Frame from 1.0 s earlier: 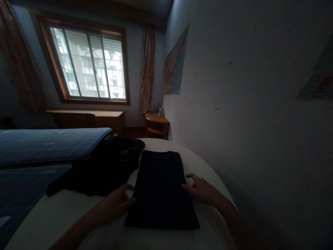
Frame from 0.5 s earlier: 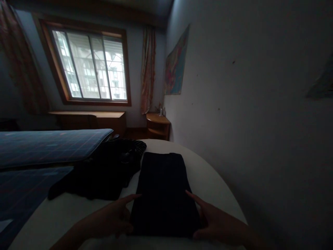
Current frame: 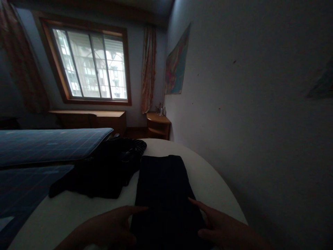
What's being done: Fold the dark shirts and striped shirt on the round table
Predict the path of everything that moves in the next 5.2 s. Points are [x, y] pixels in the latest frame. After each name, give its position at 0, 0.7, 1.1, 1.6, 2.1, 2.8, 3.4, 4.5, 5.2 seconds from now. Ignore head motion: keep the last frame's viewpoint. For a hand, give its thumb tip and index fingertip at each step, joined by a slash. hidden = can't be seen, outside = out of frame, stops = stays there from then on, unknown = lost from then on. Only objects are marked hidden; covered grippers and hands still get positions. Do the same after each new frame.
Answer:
navy shirt: [164, 200] [165, 198] [166, 197] [166, 197] [166, 195] [166, 195] [166, 196] [165, 195] [164, 191]
left hand: [130, 239]/[143, 207] [138, 192]/[140, 182] [140, 190]/[143, 181] [140, 193]/[142, 179] [140, 193]/[143, 178] [140, 193]/[142, 179] [141, 187]/[140, 174] [153, 167]/[151, 160] [151, 157]/[154, 152]
right hand: [201, 235]/[190, 198] [180, 167]/[184, 159] [179, 162]/[182, 155] [173, 154]/[173, 154] [170, 158]/[171, 158] [170, 158]/[168, 156] [173, 160]/[175, 159] [174, 166]/[175, 165] [176, 156]/[176, 154]

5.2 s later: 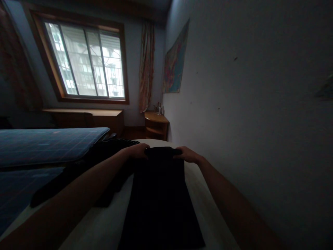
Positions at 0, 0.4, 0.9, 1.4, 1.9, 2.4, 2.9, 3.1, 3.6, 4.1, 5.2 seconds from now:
navy shirt: [160, 196] [161, 198] [162, 207] [163, 215] [162, 217] [162, 214] [162, 214] [162, 211] [161, 209] [162, 204] [161, 204]
left hand: [146, 159]/[150, 154] [144, 164]/[149, 156] [135, 190]/[144, 183] [122, 234]/[145, 219] [131, 217]/[140, 204] [129, 191]/[136, 181] [128, 190]/[136, 187] [128, 187]/[135, 185] [130, 199]/[137, 197] [130, 223]/[141, 194] [119, 204]/[136, 193]
right hand: [173, 158]/[173, 156] [179, 163]/[177, 156] [186, 183]/[180, 175] [192, 228]/[184, 217] [195, 190]/[190, 188] [185, 190]/[181, 183] [185, 186]/[180, 183] [185, 182]/[178, 180] [171, 186]/[163, 183] [153, 222]/[143, 219] [148, 242]/[141, 228]

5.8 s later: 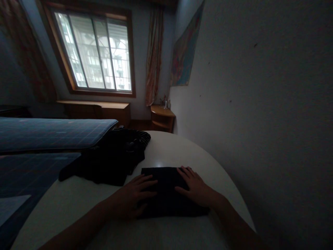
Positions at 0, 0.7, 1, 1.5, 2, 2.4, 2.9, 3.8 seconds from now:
navy shirt: [171, 191] [170, 190] [169, 190] [170, 191] [178, 173] [196, 156] stops
left hand: [142, 203]/[159, 193] [153, 214]/[166, 201] [153, 194]/[160, 181] [146, 185]/[152, 171] [146, 182]/[146, 168] [146, 188]/[147, 172] [147, 190]/[149, 177] [143, 166]/[147, 159]
right hand: [175, 188]/[178, 169] [167, 204]/[164, 179] [167, 201]/[166, 174] [167, 235]/[151, 198] [162, 181]/[162, 167] [178, 151]/[183, 148] [179, 151]/[185, 144] [169, 163]/[169, 158]

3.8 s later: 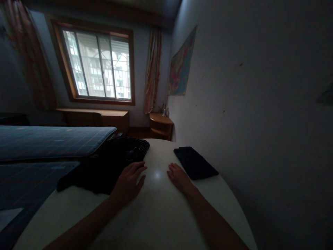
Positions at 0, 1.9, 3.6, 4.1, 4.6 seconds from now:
black shirt: [118, 151] [129, 145] [207, 161] [189, 181] [169, 202]
dark striped shirt: [100, 175] [100, 175] [117, 170] [116, 162] [123, 170]
left hand: [143, 174]/[147, 168] [121, 139]/[121, 136] [123, 153]/[118, 144] [115, 136]/[104, 130] [134, 143]/[132, 134]
right hand: [168, 171]/[168, 166] [167, 170]/[167, 162] [240, 157]/[224, 152] unknown

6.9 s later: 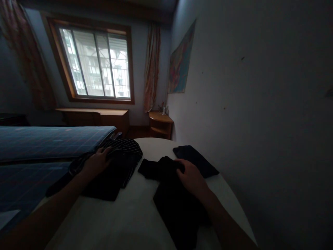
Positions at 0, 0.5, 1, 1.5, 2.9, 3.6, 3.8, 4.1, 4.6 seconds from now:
black shirt: [177, 197] [177, 195] [172, 192] [172, 194] [160, 214] [161, 191] [161, 192] [157, 187] [162, 201]
dark striped shirt: [107, 167] [107, 163] [108, 159] [101, 161] stops
right hand: [179, 169]/[175, 161] [179, 167]/[176, 160] [172, 166]/[172, 158] [168, 188]/[169, 165] [159, 191]/[160, 176] [175, 139]/[174, 134] [175, 140]/[174, 133] [165, 169]/[170, 140] [170, 192]/[166, 179]

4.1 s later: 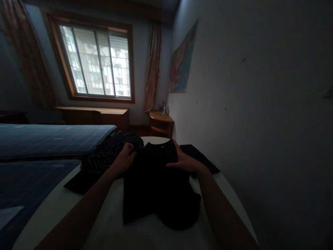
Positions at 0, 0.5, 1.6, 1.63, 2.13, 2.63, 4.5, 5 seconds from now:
black shirt: [160, 184] [164, 198] [161, 184] [161, 184] [156, 172] [154, 177] [153, 165] [154, 167]
left hand: [137, 153]/[136, 149] [143, 191]/[151, 165] unknown
right hand: [168, 166]/[173, 139] [173, 189]/[168, 177] [174, 177]/[170, 167] [174, 176]/[170, 168] [194, 143]/[195, 138] [164, 177]/[160, 172] [187, 159]/[190, 147] [194, 156]/[193, 155]

